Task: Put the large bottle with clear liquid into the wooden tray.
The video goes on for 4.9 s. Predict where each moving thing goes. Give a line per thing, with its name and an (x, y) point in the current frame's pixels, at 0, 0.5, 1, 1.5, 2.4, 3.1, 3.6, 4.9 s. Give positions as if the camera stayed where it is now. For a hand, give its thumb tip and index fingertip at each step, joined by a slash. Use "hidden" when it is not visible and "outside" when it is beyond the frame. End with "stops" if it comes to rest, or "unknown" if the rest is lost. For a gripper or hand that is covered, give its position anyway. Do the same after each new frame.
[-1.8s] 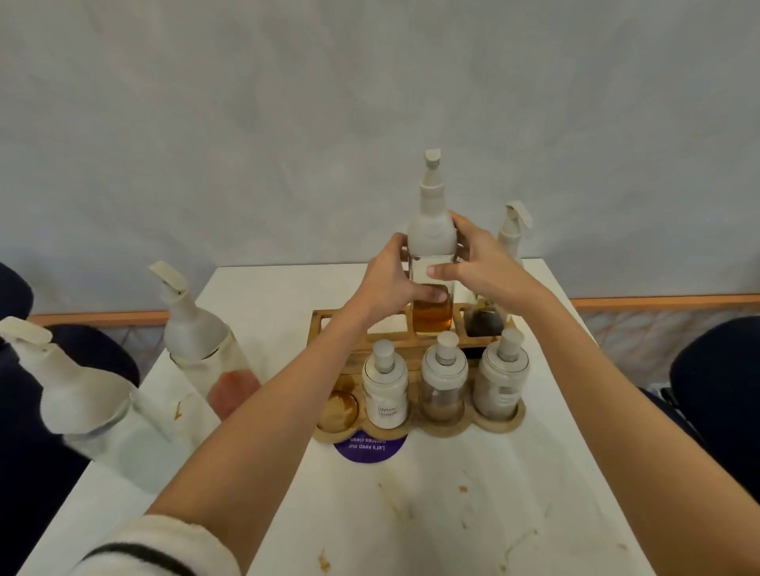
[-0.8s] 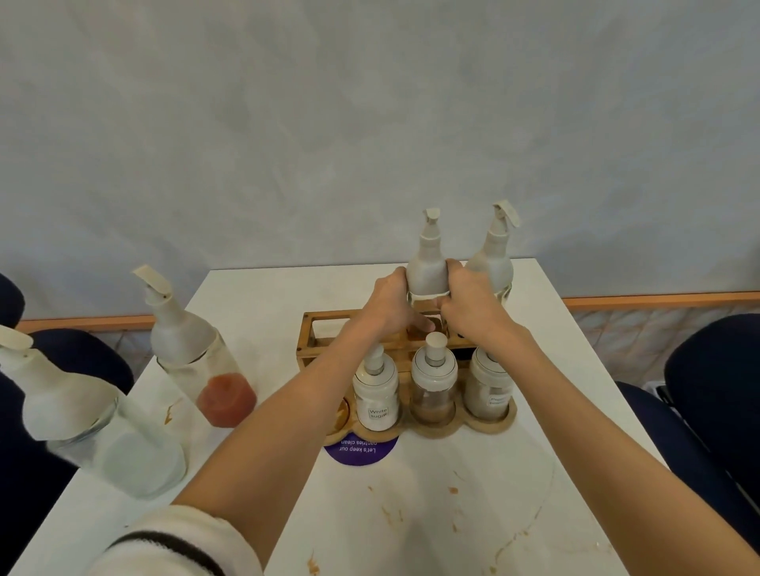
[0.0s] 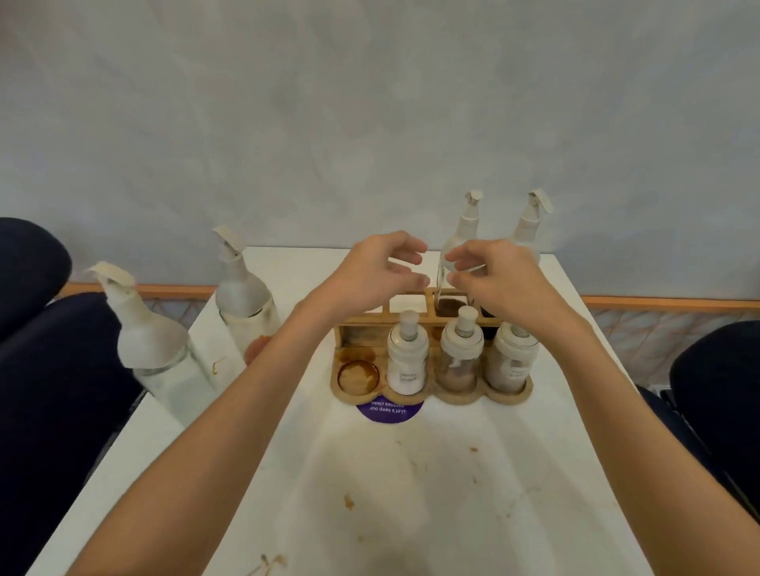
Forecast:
large glass bottle with clear liquid: (164, 360) (164, 360) (159, 366) (230, 390) (235, 401) (232, 405) (238, 402) (239, 403)
left hand: (431, 275)/(428, 245) (222, 439)/(230, 416) (185, 415)/(169, 358) (257, 429)/(236, 366) (272, 440)/(245, 377) (277, 436)/(257, 374) (275, 440)/(254, 373) (276, 440)/(252, 382)
right hand: (446, 270)/(443, 253) (229, 370)/(229, 343) (117, 400)/(177, 349) (190, 423)/(244, 363) (204, 398)/(215, 355) (175, 410)/(192, 366) (200, 417)/(206, 364) (206, 408)/(220, 362)

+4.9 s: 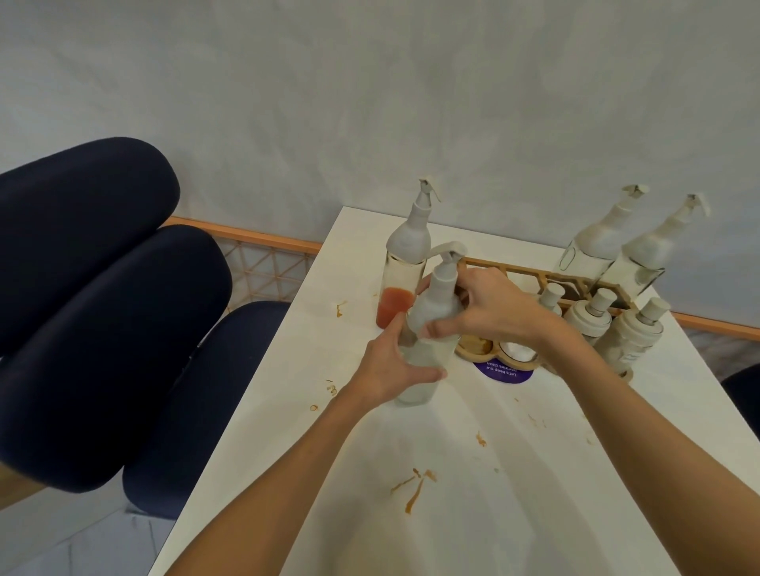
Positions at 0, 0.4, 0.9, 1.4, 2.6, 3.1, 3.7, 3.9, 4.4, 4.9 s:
large glass bottle with clear liquid: (429, 333) (430, 332) (428, 334) (429, 333) (427, 335) (425, 334) (426, 335) (428, 333) (441, 346) (533, 248)
left hand: (446, 371)/(421, 320) (444, 371)/(421, 320) (446, 373)/(421, 320) (447, 373)/(421, 319) (444, 372)/(418, 316) (441, 377)/(422, 320) (450, 371)/(423, 308) (453, 369)/(422, 305) (443, 393)/(427, 341) (529, 309)/(533, 271)
right hand: (421, 329)/(422, 294) (426, 325)/(422, 293) (431, 342)/(416, 292) (416, 334)/(425, 301) (435, 337)/(428, 294) (419, 339)/(417, 296) (409, 331)/(427, 289) (408, 331)/(427, 289) (422, 353)/(450, 308) (559, 261)/(528, 206)

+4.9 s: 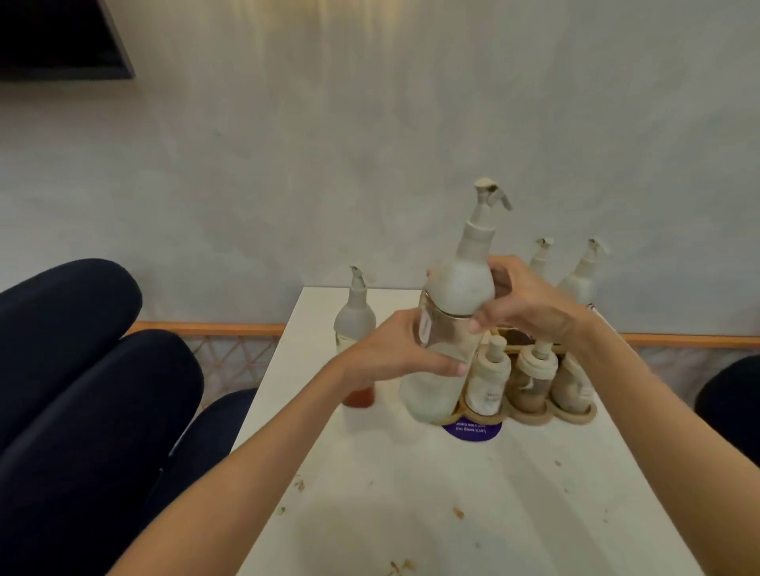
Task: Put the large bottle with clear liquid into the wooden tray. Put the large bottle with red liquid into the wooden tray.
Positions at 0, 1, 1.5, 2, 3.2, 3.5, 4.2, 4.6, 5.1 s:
large glass bottle with clear liquid: (451, 316) (481, 275) (479, 300) stops
large glass bottle with red liquid: (355, 337) (355, 337) (355, 337) (355, 337) (355, 337) (357, 336) (382, 391) (388, 407) (387, 409)
left hand: (460, 372)/(460, 334) (500, 301)/(470, 277) (499, 321)/(469, 293) (496, 331)/(470, 306) (339, 372)/(321, 361) (374, 359)/(349, 336) (401, 420)/(381, 379) (406, 441)/(388, 395) (405, 442)/(388, 404)
right hand: (465, 329)/(438, 281) (478, 283)/(480, 260) (478, 306)/(482, 286) (480, 312)/(491, 299) (381, 327)/(390, 299) (351, 334)/(364, 306) (385, 389)/(383, 355) (393, 411)/(385, 364) (379, 407)/(390, 379)

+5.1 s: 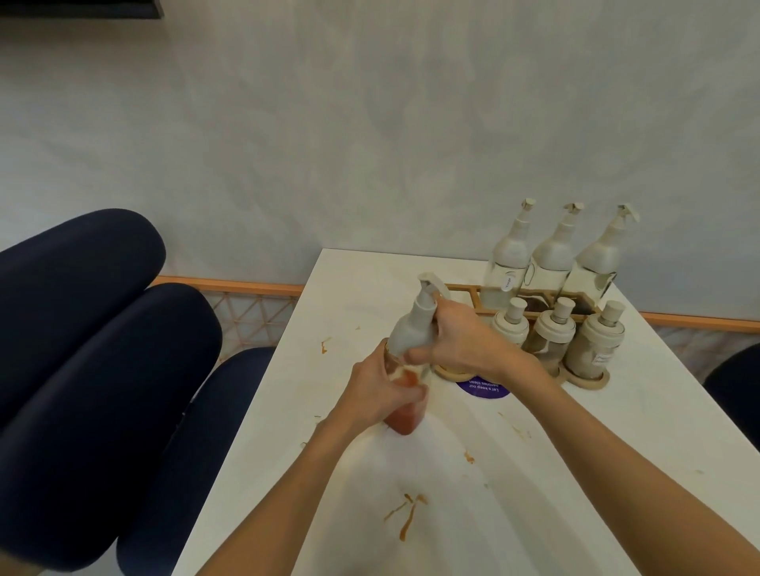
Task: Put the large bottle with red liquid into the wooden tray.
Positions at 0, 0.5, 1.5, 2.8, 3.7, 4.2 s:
large glass bottle with red liquid: (408, 359) (410, 359) (412, 363) (414, 368) stops
left hand: (424, 391)/(408, 356) (425, 390)/(408, 356) (429, 393)/(412, 353) (424, 399)/(418, 365) (432, 396)/(408, 354) (427, 416)/(424, 367)
right hand: (403, 355)/(414, 330) (399, 356)/(407, 321) (421, 362)/(409, 327) (426, 374)/(408, 328) (401, 371)/(407, 331) (395, 386)/(402, 341)

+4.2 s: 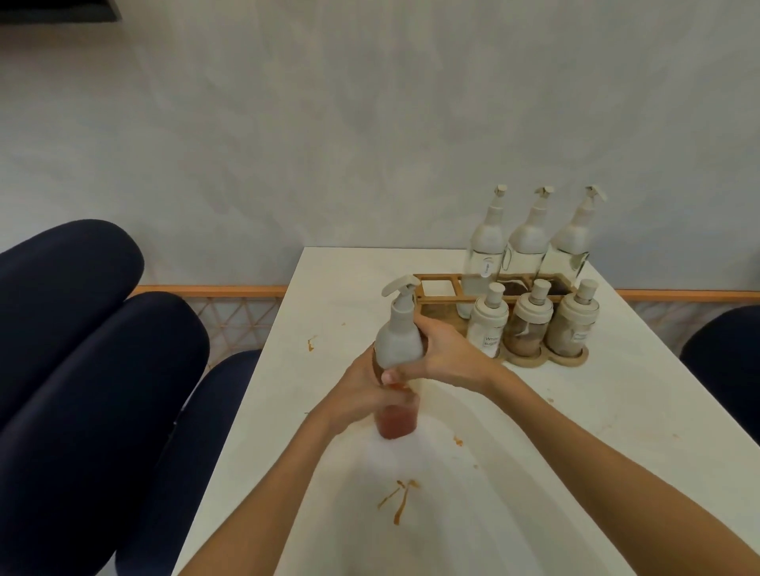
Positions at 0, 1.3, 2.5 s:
large glass bottle with red liquid: (399, 362) (401, 354) (446, 247)
left hand: (413, 403)/(408, 356) (411, 378)/(394, 346) (446, 276)/(441, 237)
right hand: (380, 376)/(384, 332) (378, 362)/(404, 317) (443, 238)/(458, 216)

